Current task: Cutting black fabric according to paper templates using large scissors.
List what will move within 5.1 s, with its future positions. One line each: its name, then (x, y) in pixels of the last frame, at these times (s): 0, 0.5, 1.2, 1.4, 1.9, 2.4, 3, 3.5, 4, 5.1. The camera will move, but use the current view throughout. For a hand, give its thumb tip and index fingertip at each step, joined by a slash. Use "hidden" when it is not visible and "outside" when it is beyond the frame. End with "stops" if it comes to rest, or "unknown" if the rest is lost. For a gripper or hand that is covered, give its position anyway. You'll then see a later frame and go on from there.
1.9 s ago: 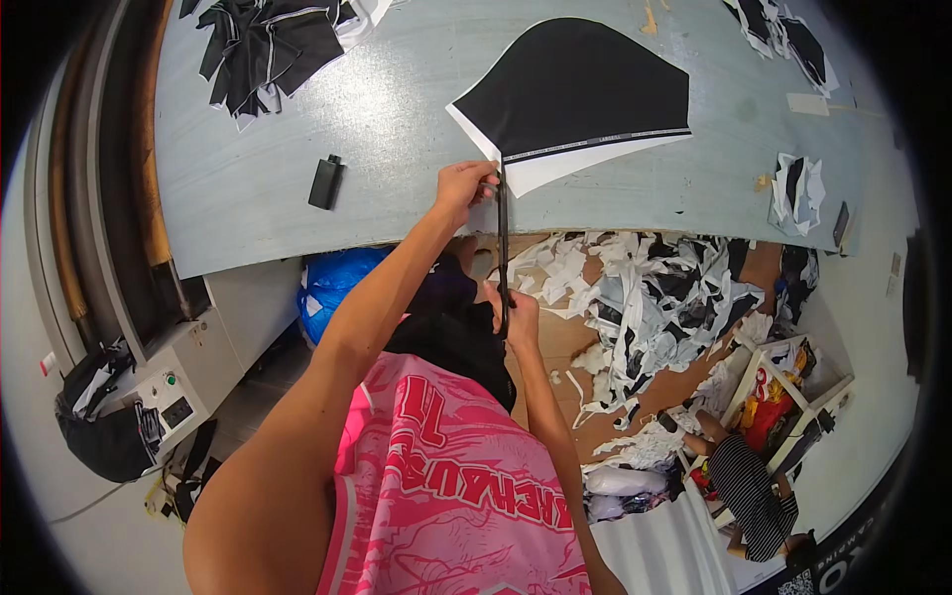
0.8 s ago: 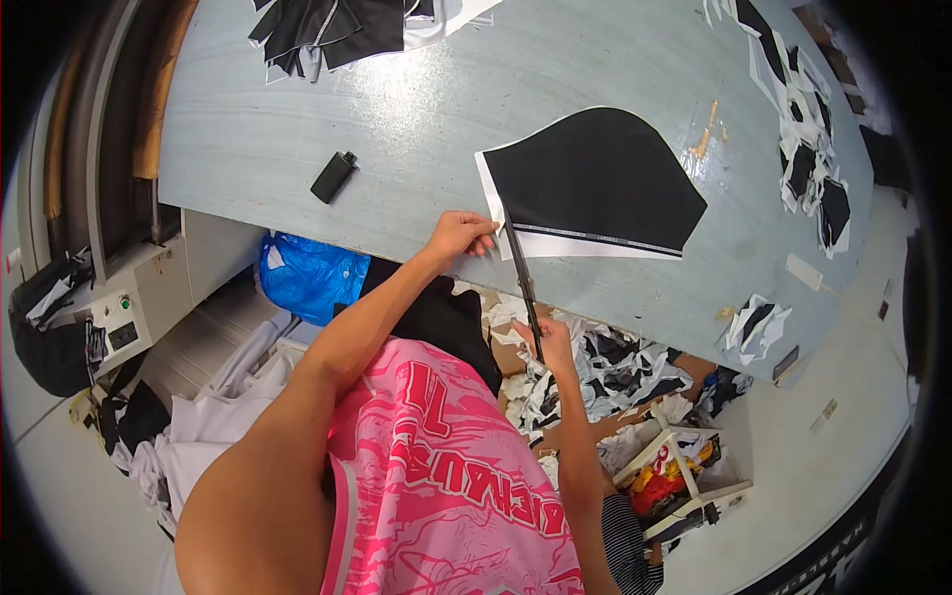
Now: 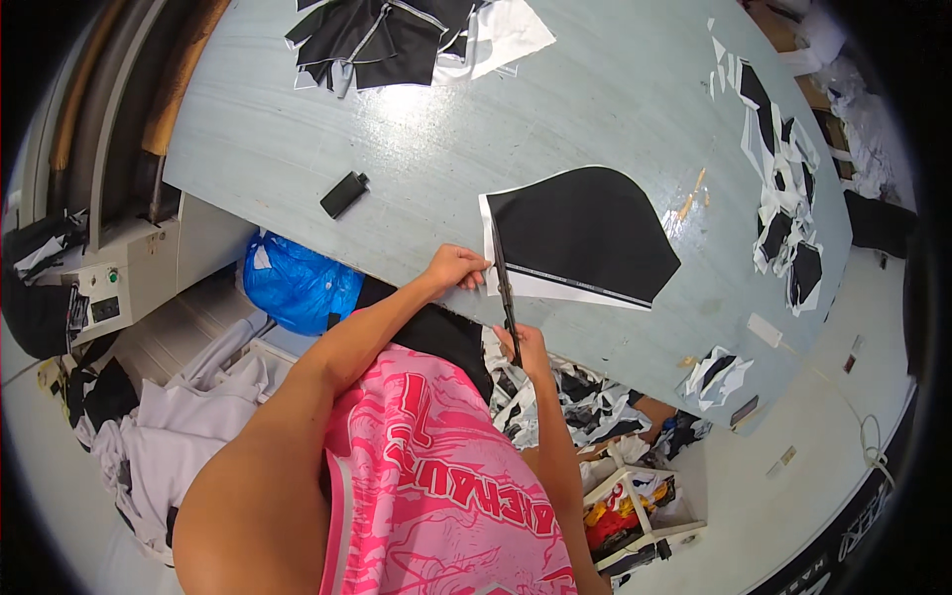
large black scissors: (506, 293) (503, 271) (532, 384) (505, 373) (506, 332) (506, 335) (510, 327) (511, 312) (514, 295) (515, 271)
black sleeve panel with grey stripe: (583, 235) (586, 233) (494, 172) (458, 166) (462, 181) (459, 183) (454, 180) stops
left hand: (487, 263)/(486, 268) (486, 267)/(484, 271) (492, 253)/(495, 200) (476, 282)/(504, 231) (481, 301)/(511, 252) (480, 299)/(510, 248) (478, 300)/(504, 248) (473, 302)/(503, 259) (469, 305)/(499, 278) (499, 295)/(506, 276)
right hand: (493, 326)/(507, 345) (489, 308)/(502, 331) (504, 407)/(494, 424) (487, 402)/(484, 418) (487, 372)/(489, 388) (489, 364)/(496, 382) (493, 353)/(501, 374) (494, 342)/(503, 361) (496, 325)/(505, 348) (498, 286)/(504, 312)

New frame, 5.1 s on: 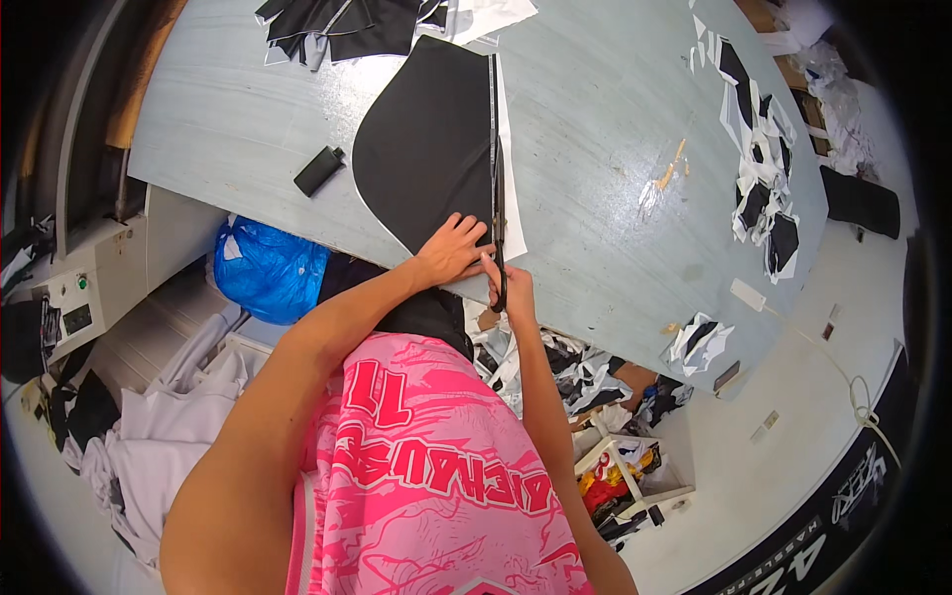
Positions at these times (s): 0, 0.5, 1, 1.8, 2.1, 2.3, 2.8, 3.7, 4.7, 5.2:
large black scissors: (500, 242) (502, 211) (502, 177) (501, 145) (499, 140) (513, 134) (525, 293) (507, 390) (659, 294) (658, 258)
black sleeve panel with grey stripe: (431, 146) (432, 146) (431, 146) (432, 145) (430, 147) (428, 142) (428, 84) outside hidden hidden
black sleeve panel with pink stripe: hidden hidden hidden hidden hidden hidden (729, 76) (729, 76) (743, 108) (590, 203)
left hand: (484, 268)/(490, 249) (483, 270)/(486, 251) (482, 270)/(495, 252) (480, 269)/(499, 250) (480, 271)/(497, 251) (479, 262)/(488, 243) (404, 60)/(398, 58) (517, 240)/(540, 227) (703, 166)/(717, 139) (535, 248)/(532, 213)
right hand: (484, 259)/(490, 285) (487, 238)/(494, 266) (487, 203)/(497, 233) (484, 168)/(500, 199) (485, 159)/(500, 190) (494, 161)/(509, 190) (493, 325)/(498, 339) (482, 392)/(481, 396) (642, 300)/(652, 312) (633, 275)/(640, 276)

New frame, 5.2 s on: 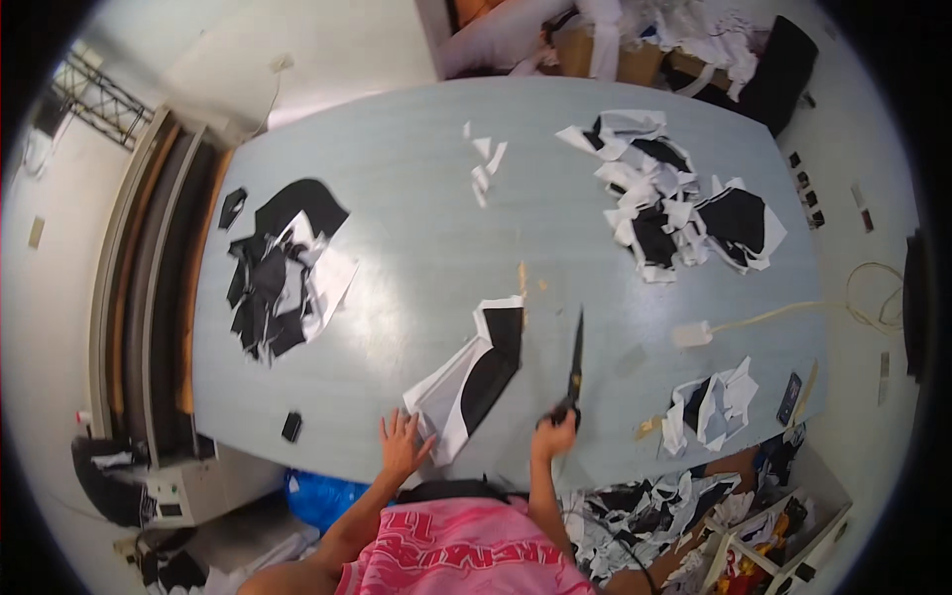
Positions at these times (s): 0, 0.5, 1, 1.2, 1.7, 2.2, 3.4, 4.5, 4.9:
large black scissors: (574, 379) (512, 351) (559, 317) (548, 316) (530, 429) (478, 494) (454, 506) (459, 502) (466, 494)
black sleeve panel with pink stripe: (473, 379) (454, 424) (457, 403) (460, 376) (457, 382) (457, 382) (459, 383) (450, 390) (450, 387)
left hand: (434, 438)/(417, 415) (430, 471)/(421, 463) (378, 404)/(371, 390) (392, 401)/(376, 380) (438, 484)/(434, 459) (426, 461)/(433, 463) (425, 458)/(429, 457) (420, 477)/(420, 460) (421, 477)/(420, 460)
right hand: (555, 411)/(564, 407) (511, 397)/(517, 386) (536, 353)/(543, 360) (530, 349)/(545, 360) (536, 469)/(550, 472) (483, 524)/(498, 531) (448, 527)/(463, 540) (455, 526)/(471, 539) (471, 522)/(486, 531)

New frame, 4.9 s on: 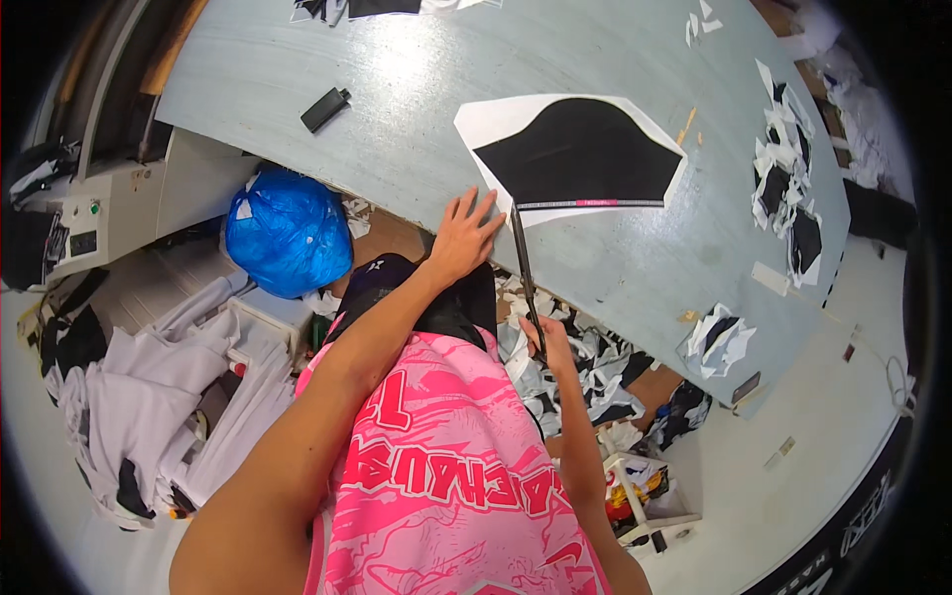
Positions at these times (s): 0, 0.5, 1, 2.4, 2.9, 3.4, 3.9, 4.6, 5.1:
large black scissors: (527, 283) (549, 254) (540, 240) (609, 334) (602, 302) (599, 298) (598, 297) (594, 282) (595, 270)
black sleeve panel with pink stripe: (576, 155) (573, 156) (573, 155) (560, 154) (537, 161) stops
left hand: (489, 237)/(504, 216) (486, 240)/(502, 215) (490, 240)/(502, 217) (492, 236)/(509, 198) (446, 233)/(466, 197) (445, 230)/(464, 196) (446, 230)/(465, 197) (439, 230)/(461, 199) (429, 230)/(459, 201)
right hand: (519, 319)/(527, 338) (558, 297)/(578, 308) (550, 280)/(569, 293) (595, 351)/(592, 372) (588, 327)/(589, 344) (588, 326)/(590, 342) (584, 326)/(586, 346) (575, 307)/(571, 326) (575, 293)/(569, 314)

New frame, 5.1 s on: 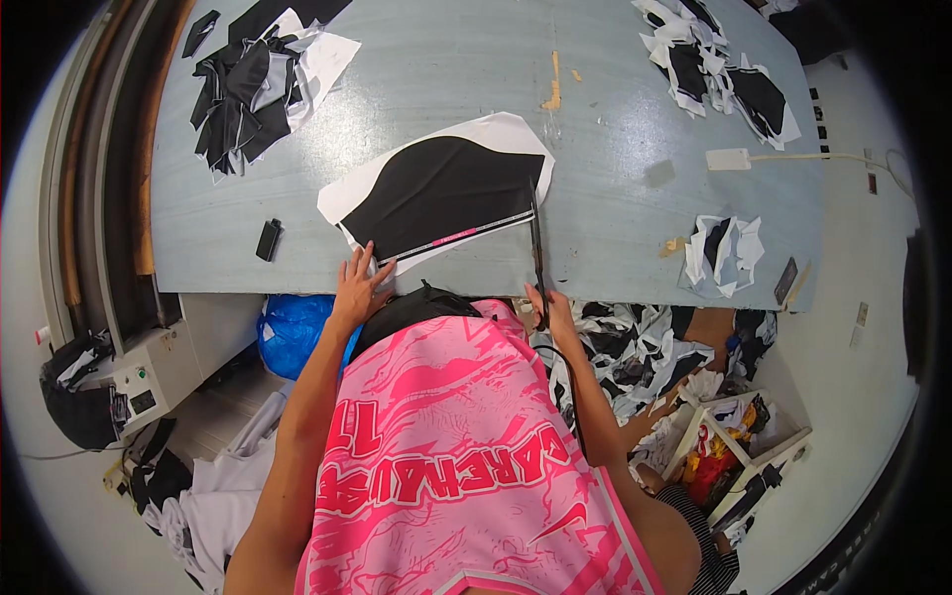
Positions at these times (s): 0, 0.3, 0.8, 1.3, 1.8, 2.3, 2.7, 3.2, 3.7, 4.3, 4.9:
large black scissors: (537, 256) (536, 251) (524, 244) (525, 254) (530, 240) (534, 229) (537, 238) (538, 223) (537, 218) (532, 222) (554, 273)
black sleeve panel with pink stripe: (442, 190) (440, 190) (445, 200) (443, 201) (443, 200) (441, 199) (440, 201) (440, 199) (439, 198) (430, 195) (421, 193)
left hand: (386, 293)/(394, 260) (384, 292)/(392, 261) (384, 303)/(395, 278) stops
right hand: (527, 287)/(535, 306) (523, 278)/(530, 298) (506, 274)/(510, 295) (506, 277)/(511, 300) (512, 267)/(518, 290) (514, 256)/(522, 276) (519, 266)/(529, 288) (521, 246)/(533, 275) (517, 247)/(536, 266) (513, 245)/(523, 274) (532, 302)/(538, 330)

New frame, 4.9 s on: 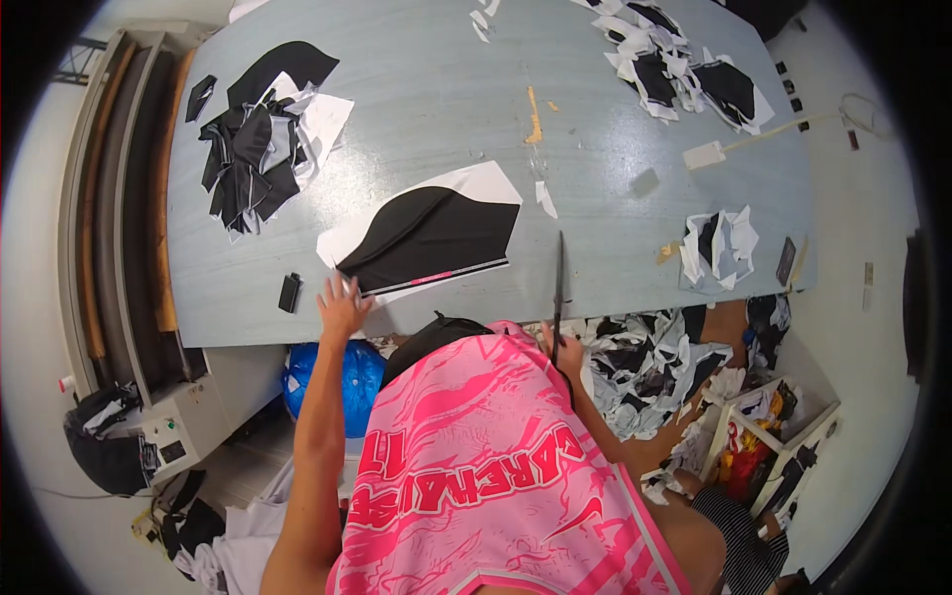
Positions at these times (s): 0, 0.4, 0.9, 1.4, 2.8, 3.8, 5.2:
large black scissors: (559, 297) (562, 219) (532, 243) (586, 309) (566, 254) (561, 256) (531, 261)
left hand: (371, 301)/(354, 277) (440, 294)/(429, 257) (383, 316)/(360, 290) (373, 283)/(352, 263) unknown
right hand: (542, 327)/(552, 353) (549, 254)/(560, 257) (548, 277)/(558, 254) (577, 354)/(583, 359) (589, 280)/(607, 285) (580, 280)/(605, 280) (541, 289)/(564, 298)

